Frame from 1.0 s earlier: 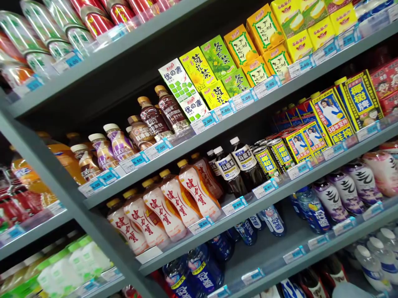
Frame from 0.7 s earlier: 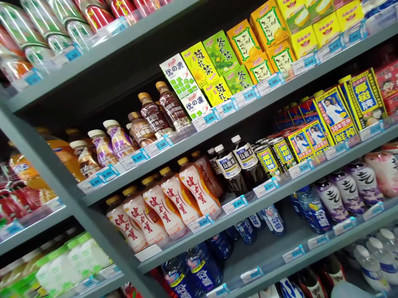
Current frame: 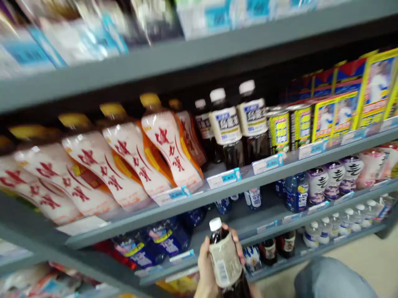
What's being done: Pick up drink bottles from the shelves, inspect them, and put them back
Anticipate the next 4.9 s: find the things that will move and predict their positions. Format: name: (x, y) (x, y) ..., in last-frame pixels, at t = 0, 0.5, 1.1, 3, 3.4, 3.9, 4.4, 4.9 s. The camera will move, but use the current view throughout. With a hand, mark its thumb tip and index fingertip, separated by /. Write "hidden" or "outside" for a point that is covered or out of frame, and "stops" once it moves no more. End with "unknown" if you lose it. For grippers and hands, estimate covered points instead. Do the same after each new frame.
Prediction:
oolong tea bottle with white cap: (226, 263) (233, 264) (211, 289) (226, 288) (216, 288) (215, 289) (219, 288) outside
left hand: (211, 236)/(225, 231) (213, 230)/(226, 225) (190, 250)/(208, 237) (203, 248)/(221, 237) (195, 249)/(209, 242) (198, 251)/(214, 244) (200, 249)/(219, 239) (200, 272)/(218, 251)

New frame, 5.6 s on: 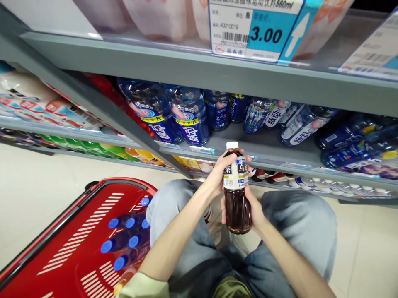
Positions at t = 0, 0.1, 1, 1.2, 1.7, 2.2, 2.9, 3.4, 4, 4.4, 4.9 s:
oolong tea bottle with white cap: (236, 188) (237, 186) (237, 191) (234, 192) (235, 190) (234, 186) (234, 182) (234, 190) (233, 201) (232, 199) (231, 203)
left hand: (236, 156)/(242, 153) (238, 155)/(242, 152) (229, 158)/(237, 159) (221, 157)/(231, 158) (226, 154)/(236, 156) (232, 155)/(238, 155) (240, 159)/(238, 157) (236, 171)/(236, 166) (225, 169)/(232, 167) (226, 167)/(233, 166) (214, 148)/(230, 169)
right hand: (244, 186)/(223, 194) (242, 186)/(225, 192) (253, 183)/(224, 198) (252, 186)/(224, 213) (245, 193)/(226, 204) unknown

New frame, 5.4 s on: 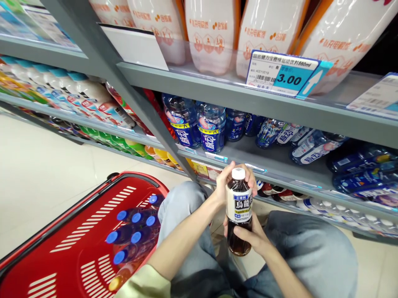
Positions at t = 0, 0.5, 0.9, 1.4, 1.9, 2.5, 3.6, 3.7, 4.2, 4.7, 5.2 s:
oolong tea bottle with white cap: (239, 212) (244, 224) (241, 207) (245, 209) (245, 224) (242, 217) (355, 183) outside hidden outside outside
left hand: (234, 160)/(245, 181) (238, 168)/(248, 188) (235, 158)/(243, 179) (247, 164)/(252, 180) (247, 164)/(250, 186) (234, 156)/(239, 176) (218, 154)/(225, 161) (223, 156)/(229, 164) (231, 156)/(237, 166) (229, 156)/(240, 168) (237, 161)/(248, 173)
right hand: (233, 230)/(228, 221) (259, 223)/(224, 223) (248, 205)/(236, 201) (235, 216)/(239, 200) (251, 233)/(230, 223) (252, 220)/(222, 216) (319, 206)/(355, 188) outside unknown

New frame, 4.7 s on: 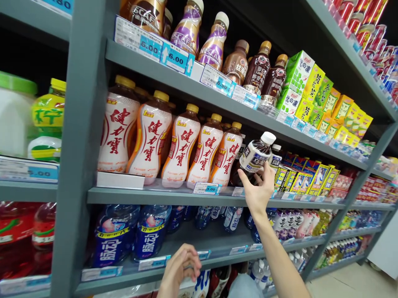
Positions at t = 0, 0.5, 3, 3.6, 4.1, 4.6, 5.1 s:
oolong tea bottle with white cap: (252, 160) (246, 159) hidden hidden (235, 165) stops
left hand: (188, 246)/(196, 257) (193, 250)/(203, 261) outside outside unknown
right hand: (241, 170)/(261, 158) (239, 168)/(258, 155) outside outside outside outside outside

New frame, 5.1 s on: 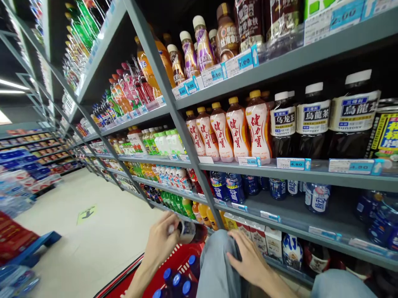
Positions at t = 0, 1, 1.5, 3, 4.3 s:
oolong tea bottle with white cap: (188, 232) (289, 237) (271, 225) (262, 230) (258, 229)
left hand: (174, 236)/(173, 235) (290, 203)/(290, 203) (265, 188)/(268, 190) (261, 189)/(267, 193) (260, 193)/(264, 194)
right hand: (232, 256)/(228, 240) (286, 238)/(275, 241) (292, 231)/(262, 236) (274, 220)/(255, 228) (272, 221)/(254, 231)

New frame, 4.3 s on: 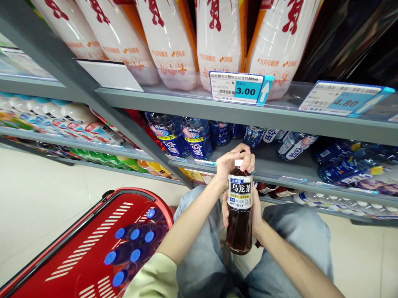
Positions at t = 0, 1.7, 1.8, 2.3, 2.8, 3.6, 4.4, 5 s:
oolong tea bottle with white cap: (239, 208) (246, 183) (241, 184) (242, 190) (242, 184) (236, 194) (239, 192) (232, 189)
left hand: (242, 154)/(248, 154) (254, 169)/(253, 158) (242, 162)/(245, 154) (248, 158)/(258, 166) (250, 157)/(253, 159) (239, 160)/(244, 167) (245, 157)/(251, 163) (234, 161)/(233, 164)
right hand: (249, 183)/(226, 198) (261, 172)/(243, 170) (257, 173)/(237, 176) (237, 194)/(224, 207) (246, 188)/(236, 189) (234, 193)/(219, 212) (240, 192)/(222, 208) (242, 191)/(227, 191)

